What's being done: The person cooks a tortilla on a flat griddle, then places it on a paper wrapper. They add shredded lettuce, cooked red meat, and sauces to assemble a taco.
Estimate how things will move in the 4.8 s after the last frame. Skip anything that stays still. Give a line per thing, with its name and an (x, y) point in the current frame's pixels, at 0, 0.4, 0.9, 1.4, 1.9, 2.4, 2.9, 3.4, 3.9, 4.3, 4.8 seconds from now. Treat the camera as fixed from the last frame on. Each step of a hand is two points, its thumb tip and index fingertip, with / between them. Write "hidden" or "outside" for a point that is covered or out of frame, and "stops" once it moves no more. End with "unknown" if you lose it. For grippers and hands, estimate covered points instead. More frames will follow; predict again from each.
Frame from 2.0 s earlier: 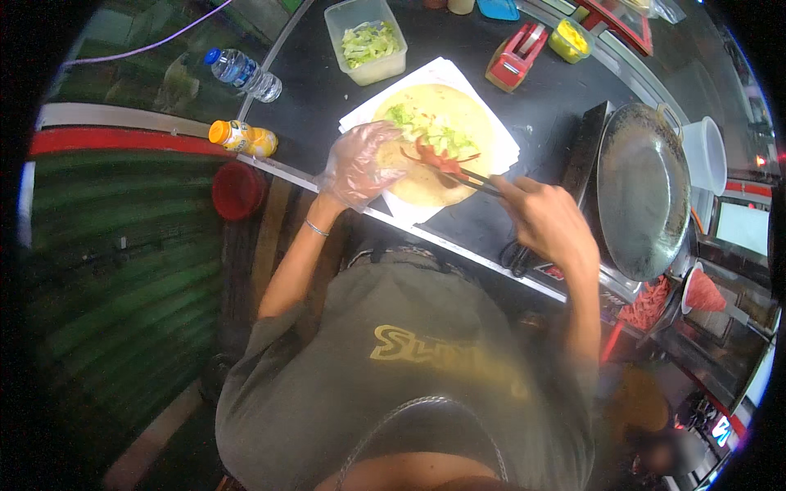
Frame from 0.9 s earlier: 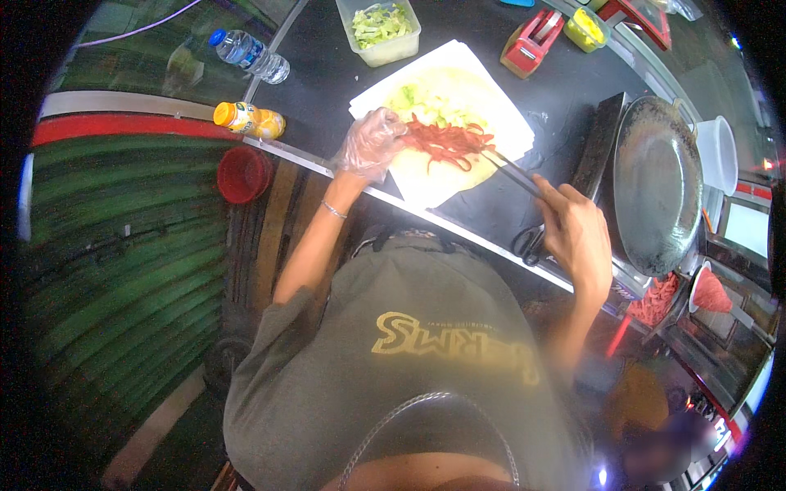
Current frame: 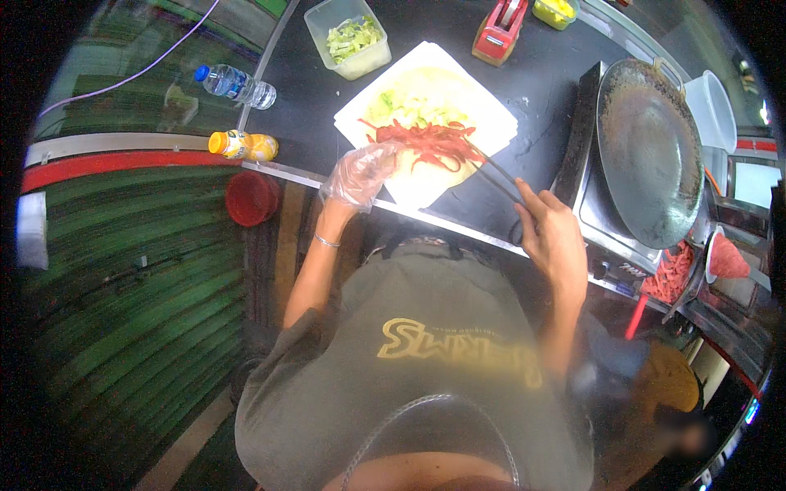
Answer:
metal tongs: (496, 177) (491, 181) (641, 198) (681, 236) (508, 181) (689, 235) (673, 257) hidden hidden hidden hidden
red sauce bottle with green cap: outside outside outside outside outside outside outside outside hidden (438, 88) (476, 123)
left hand: (395, 166)/(394, 152) (391, 170)/(389, 161) (417, 165)/(415, 151) (388, 138)/(382, 129) (388, 149)/(385, 139) (392, 85)/(371, 67) (338, 31)/(327, 15) outside (339, 111)/(318, 69) (322, 153)/(314, 132) (419, 110)/(453, 119)
right hand: (521, 207)/(519, 179) (508, 211)/(505, 180) (628, 243)/(654, 221) (670, 262)/(676, 256) (533, 217)/(538, 183) (681, 263)/(684, 255) (672, 254)/(677, 251) (651, 199)/(659, 178) (553, 73)/(550, 39) (422, 93)/(444, 68) (445, 151)/(473, 77)

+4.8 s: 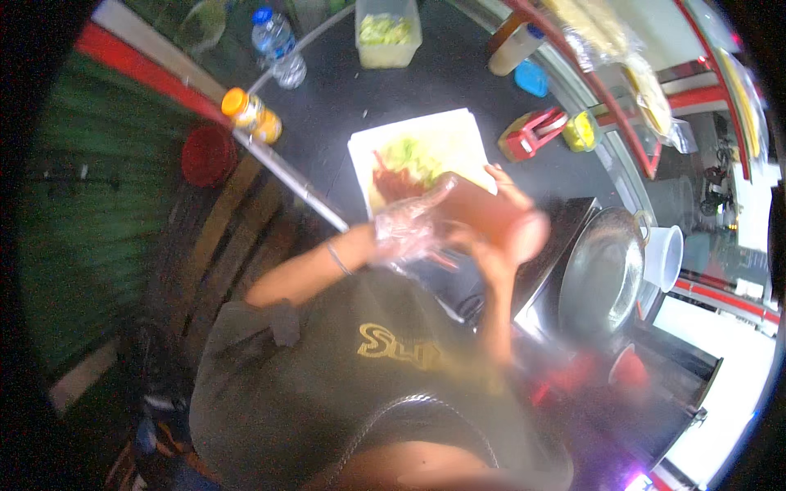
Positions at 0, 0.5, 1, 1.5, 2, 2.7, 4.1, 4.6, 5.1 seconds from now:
red sauce bottle with green cap: (485, 215) (445, 36) stops
white mayonnaise bottle with blue cap: (516, 48) (516, 48) (504, 61) (681, 270) (545, 224) (511, 227) (521, 220) (524, 185) (494, 146)
left hand: (444, 179)/(461, 196) (469, 33)/outside (520, 62)/(508, 41) (389, 130)/(366, 88) (333, 166)/(339, 157) (339, 172)/(344, 167) stops
right hand: (455, 231)/(509, 182) (478, 239)/(532, 202) (482, 221)/(510, 188) (648, 253)/(668, 241) (515, 227)/(574, 205) (511, 232)/(546, 211) (528, 204)/(566, 192) (519, 180)/(551, 169) (489, 145)/(523, 128)

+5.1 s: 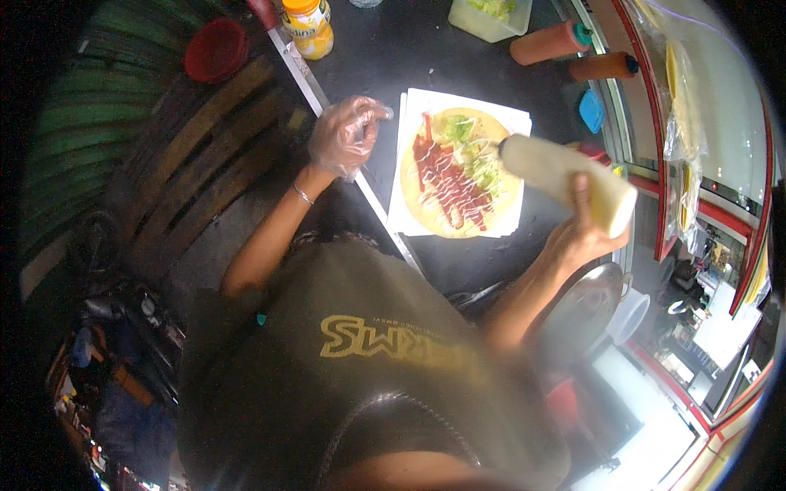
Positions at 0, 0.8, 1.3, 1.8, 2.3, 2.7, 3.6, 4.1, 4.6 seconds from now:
white mayonnaise bottle with blue cap: (566, 182) (562, 227) (476, 239) (502, 46) (511, 47) stops
orange sauce bottle with blue cap: (602, 66) (602, 66) (602, 66) (602, 66) (583, 65) (580, 133) (543, 272) (551, 289) (568, 282)
left hand: (373, 120)/(384, 115) (371, 116)/(382, 113) (482, 174)/(503, 204) (532, 64)/(518, 23) (598, 84)/(597, 65) (574, 150)/(586, 122) (381, 119)/(388, 109) stops
right hand: (565, 180)/(594, 177) (574, 220)/(597, 221) (441, 273)/(488, 260) (506, 262)/(537, 261) (519, 253)/(548, 249) (533, 247)/(519, 220) (520, 263)/(560, 259) (548, 276)/(579, 280) (571, 271)/(601, 279)

